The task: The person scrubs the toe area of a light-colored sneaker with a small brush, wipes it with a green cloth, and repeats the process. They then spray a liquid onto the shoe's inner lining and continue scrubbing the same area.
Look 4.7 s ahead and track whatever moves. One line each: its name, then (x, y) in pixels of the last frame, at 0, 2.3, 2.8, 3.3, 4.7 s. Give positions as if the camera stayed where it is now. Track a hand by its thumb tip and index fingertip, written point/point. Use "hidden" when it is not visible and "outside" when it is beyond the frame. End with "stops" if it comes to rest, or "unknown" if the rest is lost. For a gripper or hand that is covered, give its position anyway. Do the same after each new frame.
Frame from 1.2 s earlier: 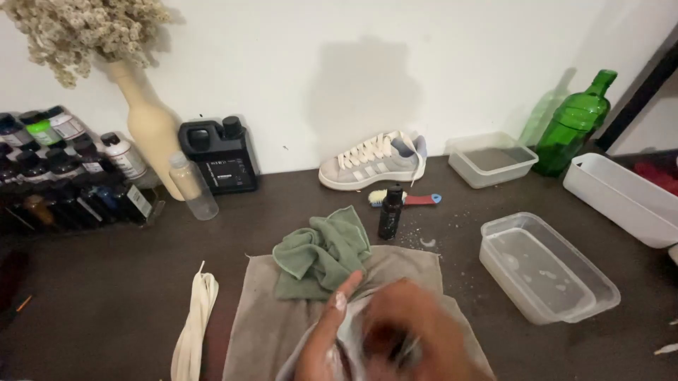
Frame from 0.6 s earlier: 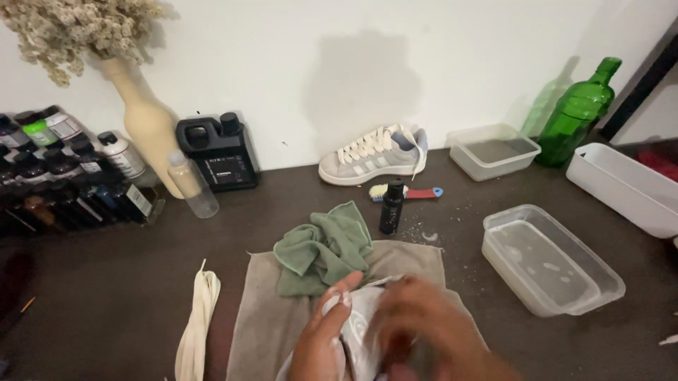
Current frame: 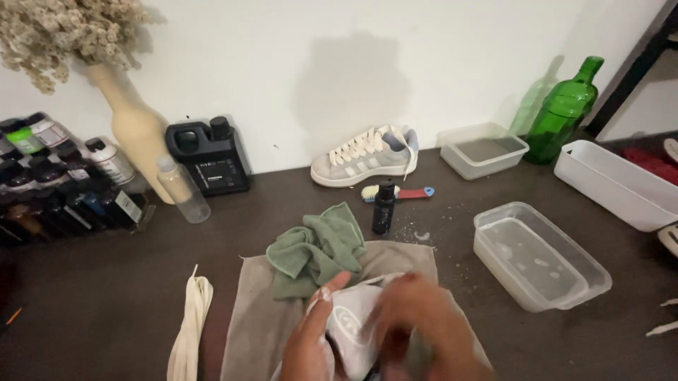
unlaced light grey sneaker: (355, 326) (348, 312) (348, 319) (359, 326) (361, 334)
brown wooden shoe brush: (394, 341) (376, 310) (382, 330) (400, 275) (391, 299)
left hand: (324, 291)/(345, 271) (323, 292)/(353, 276) (318, 292)/(358, 272) (318, 294)/(359, 274) (311, 296)/(361, 267)
right hand: (403, 308)/(397, 303) (366, 331)/(375, 321) (391, 325)/(374, 310) (384, 301)/(391, 264) (376, 328)/(378, 281)

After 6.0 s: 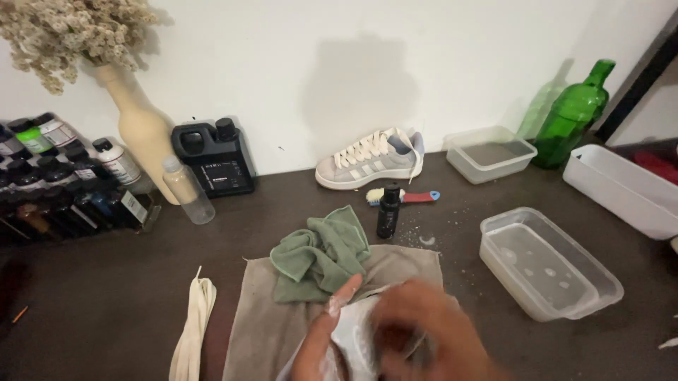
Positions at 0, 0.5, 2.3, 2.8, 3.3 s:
brown wooden shoe brush: (392, 334) (387, 314) (412, 303) (387, 312) (398, 330)
right hand: (393, 318)/(389, 298) (404, 348)/(391, 311) (387, 330)/(400, 311) (387, 330)/(376, 328) (399, 298)/(404, 293)

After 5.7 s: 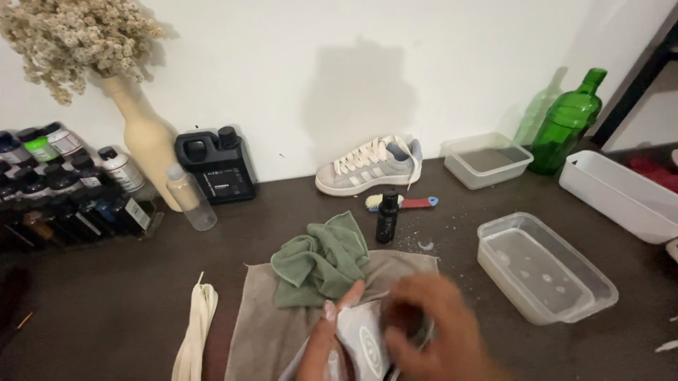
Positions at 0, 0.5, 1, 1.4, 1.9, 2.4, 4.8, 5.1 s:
unlaced light grey sneaker: (362, 341) (350, 331) (352, 326) (354, 329) (355, 328) (354, 318) (353, 332) (344, 326)
brown wooden shoe brush: (403, 315) (386, 319) (394, 342) (405, 325) (407, 298) (381, 318) (408, 337) (387, 315)
left hand: (327, 306)/(365, 283) (321, 300)/(351, 284) (345, 306)/(346, 281) (334, 301)/(338, 280) (336, 300)/(343, 279) (342, 306)/(354, 283) (326, 300)/(346, 276) (322, 299)/(344, 274)
right hand: (385, 338)/(396, 315) (387, 338)/(376, 337) (398, 332)/(387, 309) (408, 348)/(392, 332) (396, 330)/(401, 302) (370, 337)/(376, 323) (400, 357)/(400, 330) (386, 348)/(389, 306)

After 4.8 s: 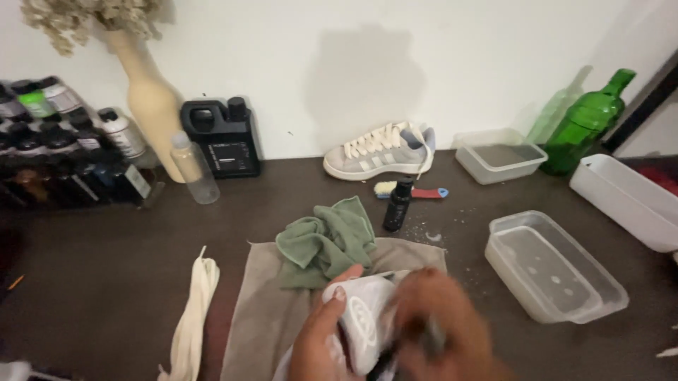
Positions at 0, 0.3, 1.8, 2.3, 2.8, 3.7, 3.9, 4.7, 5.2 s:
unlaced light grey sneaker: (363, 321) (356, 314) (362, 312) (375, 332) (363, 319) (383, 337) (355, 326) (384, 336) (379, 333)
brown wooden shoe brush: (413, 328) (398, 306) (395, 303) (416, 286) (393, 298) (413, 289) (390, 302) (444, 248) (415, 241)
left hand: (337, 287)/(357, 264) (335, 286)/(356, 262) (349, 293)/(374, 268) (355, 295)/(379, 266) (353, 286)/(386, 264) (368, 299)/(389, 270) (360, 293)/(378, 265) (353, 290)/(378, 269) (368, 300)/(388, 280)
right hand: (405, 347)/(405, 321) (397, 339)/(400, 297) (390, 343)/(392, 308) (399, 318)/(401, 289) (387, 336)/(392, 318) (400, 321)/(403, 287) (403, 340)/(398, 302) (429, 258)/(438, 232) (394, 257)/(406, 251)

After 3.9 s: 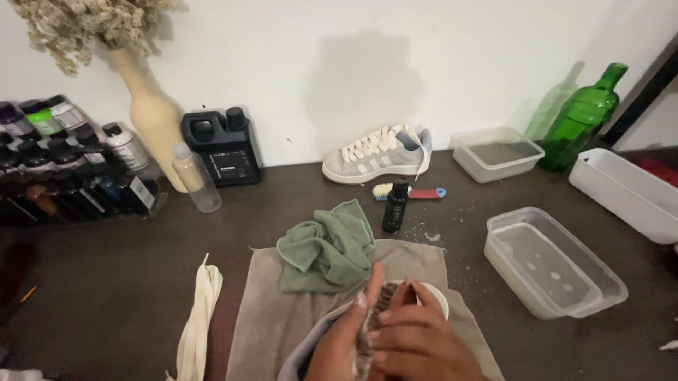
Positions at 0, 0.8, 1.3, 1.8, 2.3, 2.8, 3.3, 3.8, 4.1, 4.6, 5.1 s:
unlaced light grey sneaker: (360, 328) (388, 336) (382, 334) (385, 328) (383, 334) (378, 343) (349, 349) (350, 353) (370, 350) (344, 351) (373, 365)
brown wooden shoe brush: (394, 304) (446, 249) (418, 243) (425, 244) (434, 246) (445, 248) stops
green cloth: (325, 248) (325, 248) (325, 248) (320, 251) (391, 207) (415, 314) (371, 329) (379, 332) (411, 317) (366, 330) (396, 319)
left hand: (363, 295)/(381, 267) (356, 293)/(381, 272) (371, 301)/(391, 282) (374, 305)/(391, 287) (374, 306)/(387, 285) (370, 295)/(385, 277) (340, 284)/(389, 271) (365, 295)/(394, 302) (359, 291)/(390, 280) (334, 285)/(381, 282) (343, 285)/(397, 275)
right hand: (407, 340)/(402, 303) (431, 259)/(439, 233) (396, 259)/(408, 253) (336, 260)/(320, 220) (417, 209)/(412, 173) (438, 310)/(412, 295) outside/(360, 285) (362, 375)/(378, 314) (432, 311)/(411, 277) outside/(350, 313) (443, 312)/(413, 272)

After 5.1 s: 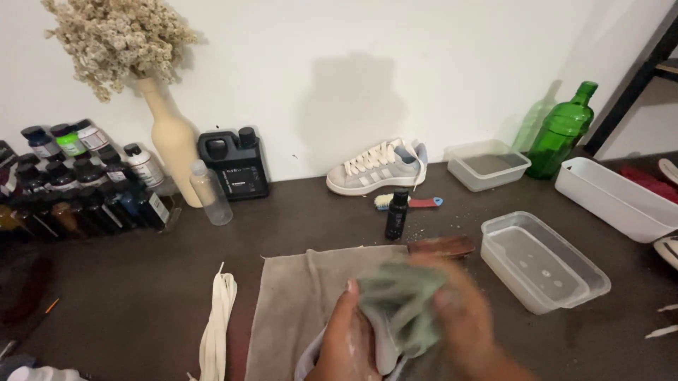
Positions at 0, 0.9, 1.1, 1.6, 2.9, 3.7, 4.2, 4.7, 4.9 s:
unlaced light grey sneaker: (381, 349) (359, 332) (360, 339) (392, 329) (356, 342) (382, 332) (382, 331) (355, 346) (362, 343)
green cloth: (400, 305) (380, 312) (382, 314) (457, 280) (394, 313) (418, 300) (406, 308) (380, 326) (396, 316)
left hand: (352, 278)/(400, 270) (386, 287)/(376, 272) (349, 287)/(376, 285) (356, 286)/(386, 280) (367, 298)/(405, 294) (363, 288)/(386, 272) (364, 289)/(384, 278) (359, 285)/(381, 310) (351, 288)/(397, 272)
right hand: (441, 295)/(414, 265) (389, 359)/(366, 305) (385, 349)/(375, 313) (468, 292)/(479, 255) (381, 346)/(386, 305) (448, 316)/(423, 265) (412, 296)/(398, 294) (371, 332)/(374, 310) (406, 302)/(387, 284)

